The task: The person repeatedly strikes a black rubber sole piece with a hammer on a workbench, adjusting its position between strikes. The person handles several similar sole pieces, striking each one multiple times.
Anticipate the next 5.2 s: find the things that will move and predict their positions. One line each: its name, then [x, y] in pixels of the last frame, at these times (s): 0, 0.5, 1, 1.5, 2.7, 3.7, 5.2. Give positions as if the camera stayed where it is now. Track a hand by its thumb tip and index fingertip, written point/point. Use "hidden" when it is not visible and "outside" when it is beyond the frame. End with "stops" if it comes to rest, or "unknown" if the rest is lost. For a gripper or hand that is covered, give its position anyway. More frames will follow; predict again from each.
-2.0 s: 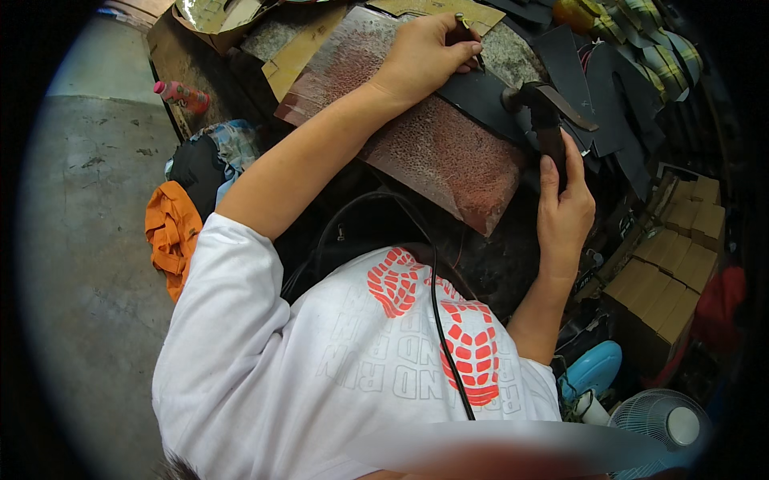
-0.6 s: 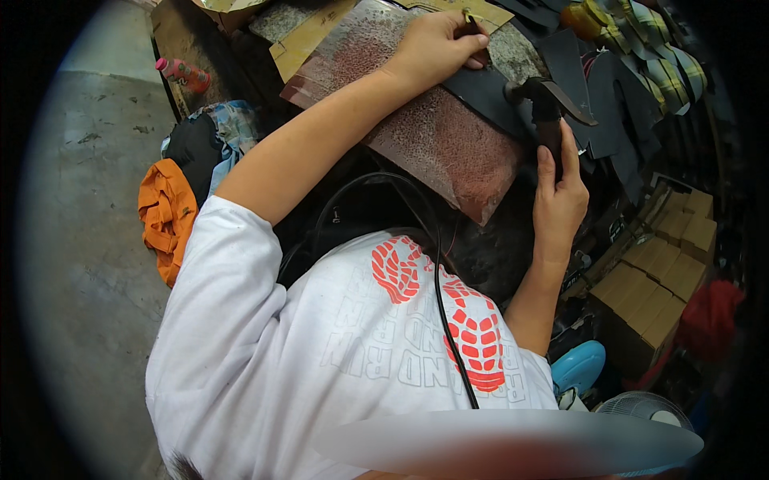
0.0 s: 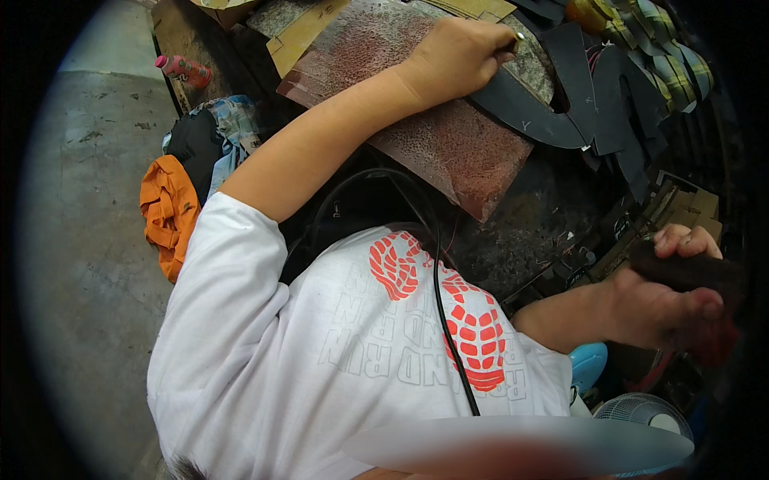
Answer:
claw hammer with dark handle: [694, 272] [552, 114] [669, 263] [554, 122] [561, 126] [565, 128] [597, 127]
small metal punch tool: [511, 46] [481, 30] [506, 40] [481, 29] [495, 39] [499, 41] [544, 74]
black U-shaped rubber shoe piece: [526, 114] [500, 96] [525, 113] [501, 98] [508, 104] [514, 105] [544, 118]
left hand: [503, 52]/[507, 44] [485, 32]/[483, 34] [505, 51]/[506, 42] [488, 32]/[485, 34] [496, 40]/[489, 45] [501, 43]/[493, 46] [529, 76]/[535, 69]
right hand: [720, 258]/[683, 192] [550, 147]/[575, 119] [703, 273]/[683, 191] [551, 155]/[576, 129] [549, 163]/[574, 137] [557, 164]/[580, 141] [607, 183]/[618, 154]

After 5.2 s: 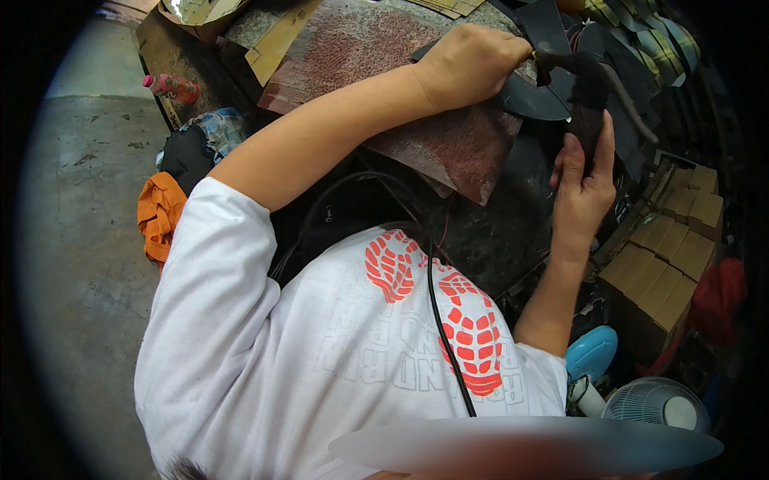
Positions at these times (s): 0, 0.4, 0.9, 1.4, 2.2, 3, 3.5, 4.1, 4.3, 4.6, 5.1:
claw hammer with dark handle: [588, 102] [559, 116] [611, 109] [563, 120] [554, 117] [551, 110] [549, 110] [551, 108] [671, 154] [557, 95] [551, 105]
small metal punch tool: [529, 56] [492, 34] [538, 61] [502, 40] [484, 9] [461, 11] [467, 20] [474, 23] [496, 25] [503, 32] [478, 24]
black U-shaped rubber shoe piece: [533, 101] [509, 91] [542, 100] [512, 94] [502, 84] [491, 75] [496, 75] [498, 77] [521, 81] [509, 79] [501, 78]
left hand: [514, 60]/[519, 52] [495, 35]/[483, 37] [520, 61]/[527, 53] [507, 44]/[497, 43] [499, 17]/[495, 18] [457, 26]/[445, 24] [482, 27]/[479, 25] [473, 25]/[464, 26] [498, 37]/[498, 25] [494, 41]/[496, 32] [479, 28]/[471, 31]
right hand: [603, 157]/[611, 128] [552, 151]/[574, 126] [609, 171]/[626, 140] [558, 159]/[582, 133] [546, 153]/[571, 126] [545, 146]/[570, 118] [540, 143]/[563, 118] [548, 145]/[566, 121] [653, 176]/[650, 147] [550, 132]/[573, 104] [543, 145]/[567, 118]

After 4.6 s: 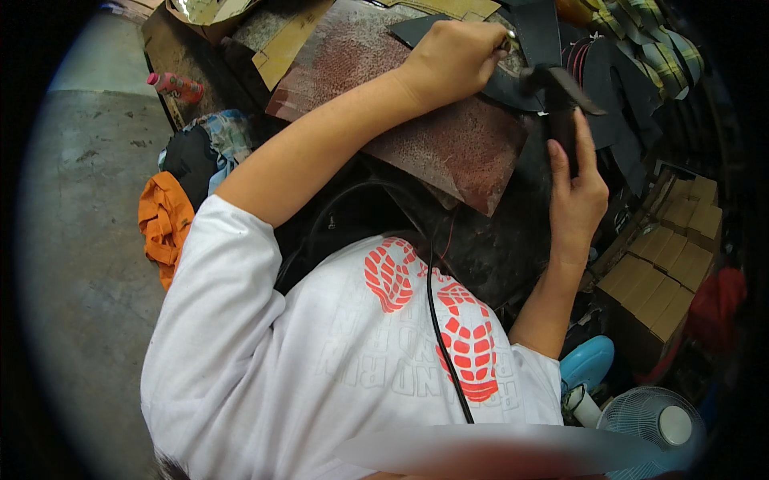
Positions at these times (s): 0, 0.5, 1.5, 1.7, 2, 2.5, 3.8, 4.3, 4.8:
claw hammer with dark handle: [560, 108] [554, 117] [552, 120] [627, 125] [695, 323] [579, 118] [554, 123] [556, 126] [566, 128]
small metal punch tool: [508, 42] [483, 34] [489, 36] [498, 36] [490, 37] [522, 52] [499, 35] [437, 19] [445, 6]
left hand: [499, 51]/[501, 42] [484, 38]/[476, 40] [491, 39]/[481, 43] [499, 41]/[489, 38] [492, 40]/[484, 41] [510, 58]/[513, 49] [504, 34]/[499, 31] [427, 11]/[427, 8] [458, 22]/[456, 21]
right hand: [552, 146]/[576, 117] [545, 157]/[570, 131] [543, 159]/[567, 133] [612, 179]/[630, 154] [701, 366]/[703, 297] [566, 154]/[592, 126] [546, 159]/[570, 135] [546, 158]/[567, 136] [554, 163]/[579, 136]

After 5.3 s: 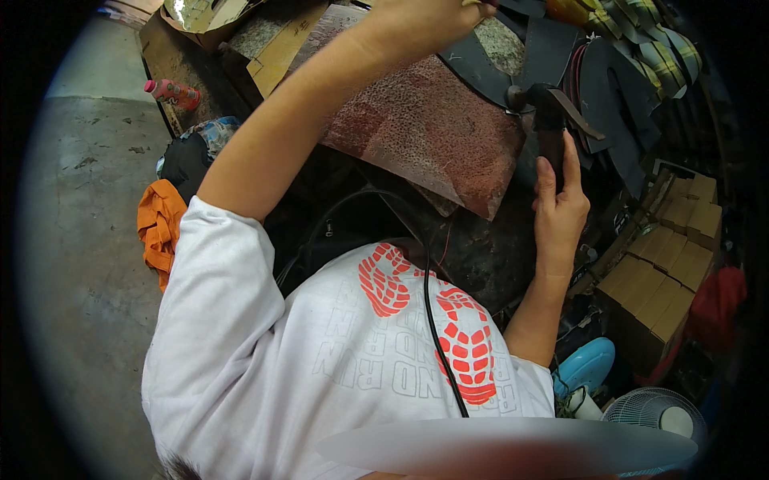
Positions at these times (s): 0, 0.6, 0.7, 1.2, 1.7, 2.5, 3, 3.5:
claw hammer with dark handle: [549, 125] [548, 123] [548, 124] [598, 104] [550, 123] [583, 115] [550, 128] [612, 126]
small metal punch tool: [478, 5] [474, 37] [478, 38] [526, 58] [484, 37] [522, 53] [493, 41] [516, 51]
black U-shaped rubber shoe piece: [495, 84] [496, 85] [496, 85] [525, 89] [498, 87] [526, 88] [500, 93] [522, 93]
left hand: [478, 4]/outside [481, 39]/[481, 42] [483, 41]/[479, 45] [508, 63]/[515, 54] [486, 40]/[480, 42] [513, 63]/[512, 55] [498, 46]/[491, 48] [518, 63]/[517, 49]
right hand: [541, 159]/[560, 133] [541, 159]/[560, 136] [540, 159]/[558, 136] [602, 153]/[608, 127] [544, 159]/[567, 132] [564, 153]/[590, 126] [542, 166]/[566, 139] [610, 186]/[611, 157]

